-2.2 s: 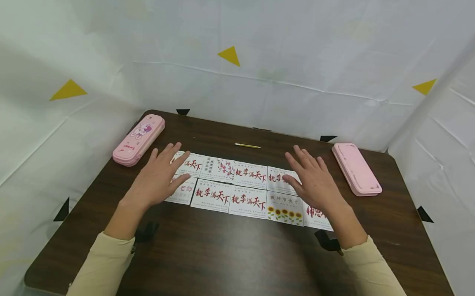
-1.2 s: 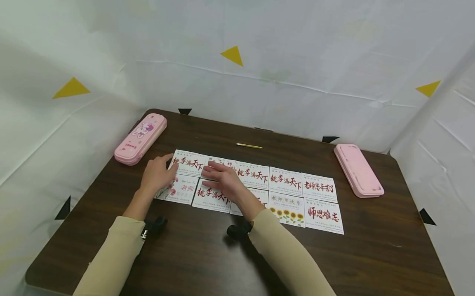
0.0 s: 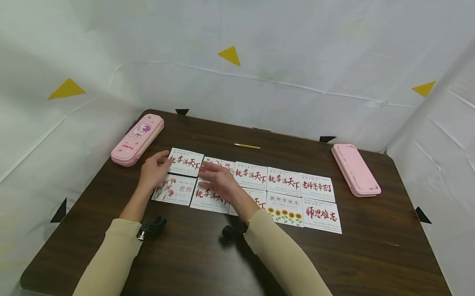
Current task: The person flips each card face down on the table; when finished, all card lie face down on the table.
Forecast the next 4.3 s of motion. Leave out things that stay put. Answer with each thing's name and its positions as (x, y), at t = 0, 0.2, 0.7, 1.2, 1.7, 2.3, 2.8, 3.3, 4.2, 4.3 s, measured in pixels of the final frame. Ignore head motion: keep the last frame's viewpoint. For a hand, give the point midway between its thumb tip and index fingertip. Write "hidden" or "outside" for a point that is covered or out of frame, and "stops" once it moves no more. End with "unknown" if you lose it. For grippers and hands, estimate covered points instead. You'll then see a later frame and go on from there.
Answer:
white card with red calligraphy: (185, 162) (185, 161) (187, 160) (189, 155) (187, 152) (184, 160) stops
left hand: (175, 155) (174, 154) (171, 152) (172, 151) (173, 146) (174, 151) (177, 154) (177, 156) (170, 174) (170, 175)
right hand: (206, 166) (206, 166) (208, 164) (212, 157) (207, 161) (205, 167) (204, 167) (204, 167) (199, 186) (199, 187)

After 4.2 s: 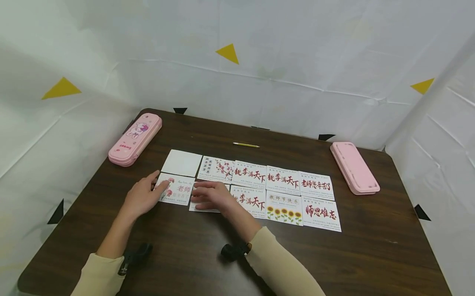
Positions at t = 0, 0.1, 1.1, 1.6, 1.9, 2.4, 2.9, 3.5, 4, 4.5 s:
card with pink carnations: (173, 189) (173, 189) (172, 188) (172, 183) (171, 183) (172, 175) (171, 182) (173, 187) stops
left hand: (168, 174) (168, 175) (165, 174) (158, 170) (154, 171) (154, 167) (158, 172) (163, 177) stops
right hand: (198, 186) (198, 187) (198, 186) (195, 183) (195, 181) (196, 176) (195, 184) (194, 189) stops

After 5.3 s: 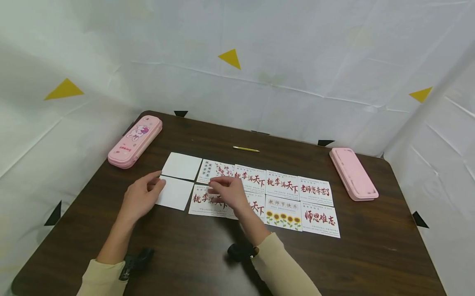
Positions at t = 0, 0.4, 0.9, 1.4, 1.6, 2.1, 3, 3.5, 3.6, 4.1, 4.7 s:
card with plum blossoms: (216, 172) (216, 172) (216, 172) (216, 173) (216, 173) (216, 173) (217, 168) (221, 161) (221, 161) (217, 165) (215, 170)
left hand: (168, 174) (200, 166) (204, 166) (204, 165) (205, 166) (206, 165) (202, 159) (205, 156) (205, 155) (204, 156) (204, 160)
right hand: (214, 181) (237, 173) (237, 173) (237, 172) (236, 172) (236, 172) (237, 170) (240, 161) (240, 161) (238, 167) (236, 171)

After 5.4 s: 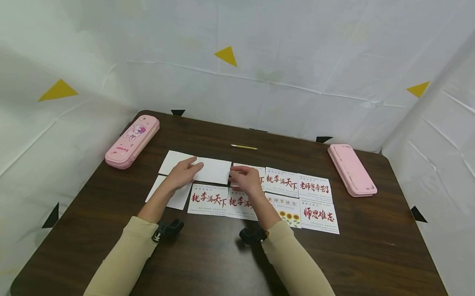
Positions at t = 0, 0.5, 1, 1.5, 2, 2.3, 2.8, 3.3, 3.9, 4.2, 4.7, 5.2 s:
white card with red calligraphy: (208, 200) (208, 200) (208, 200) (208, 200) (208, 199) (209, 199) (209, 199) (207, 198) (208, 192) (211, 188) (211, 194) (207, 197)
left hand: (203, 160) (201, 160) (194, 182) (194, 190) (194, 191) (195, 190) stops
right hand: (232, 169) (232, 170) (233, 187) (234, 191) (233, 191) (232, 192) (233, 191) (232, 191) (230, 190) (231, 187) (230, 195) (229, 198)

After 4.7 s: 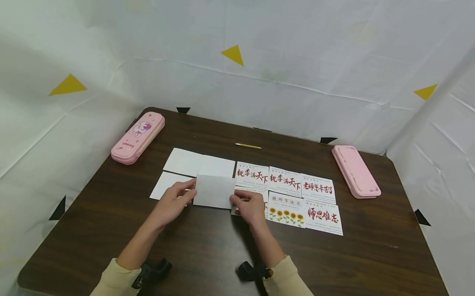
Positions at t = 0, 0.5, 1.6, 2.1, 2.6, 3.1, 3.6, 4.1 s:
left hand: (200, 184) (199, 184) (199, 186) (201, 185) (232, 172) (242, 166) stops
right hand: (234, 193) (232, 196) (231, 196) (232, 194) (267, 177) stops

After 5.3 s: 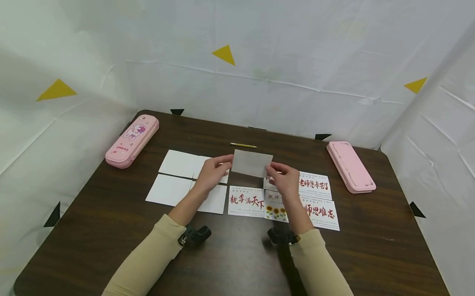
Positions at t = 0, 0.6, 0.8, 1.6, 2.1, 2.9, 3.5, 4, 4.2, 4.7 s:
white card with red calligraphy: (252, 164) (247, 171) stops
left hand: (234, 159) (234, 165) (234, 166) (235, 167) (235, 166) (233, 192) stops
right hand: (268, 165) (266, 171) (266, 172) (264, 173) (264, 173) (268, 191) stops

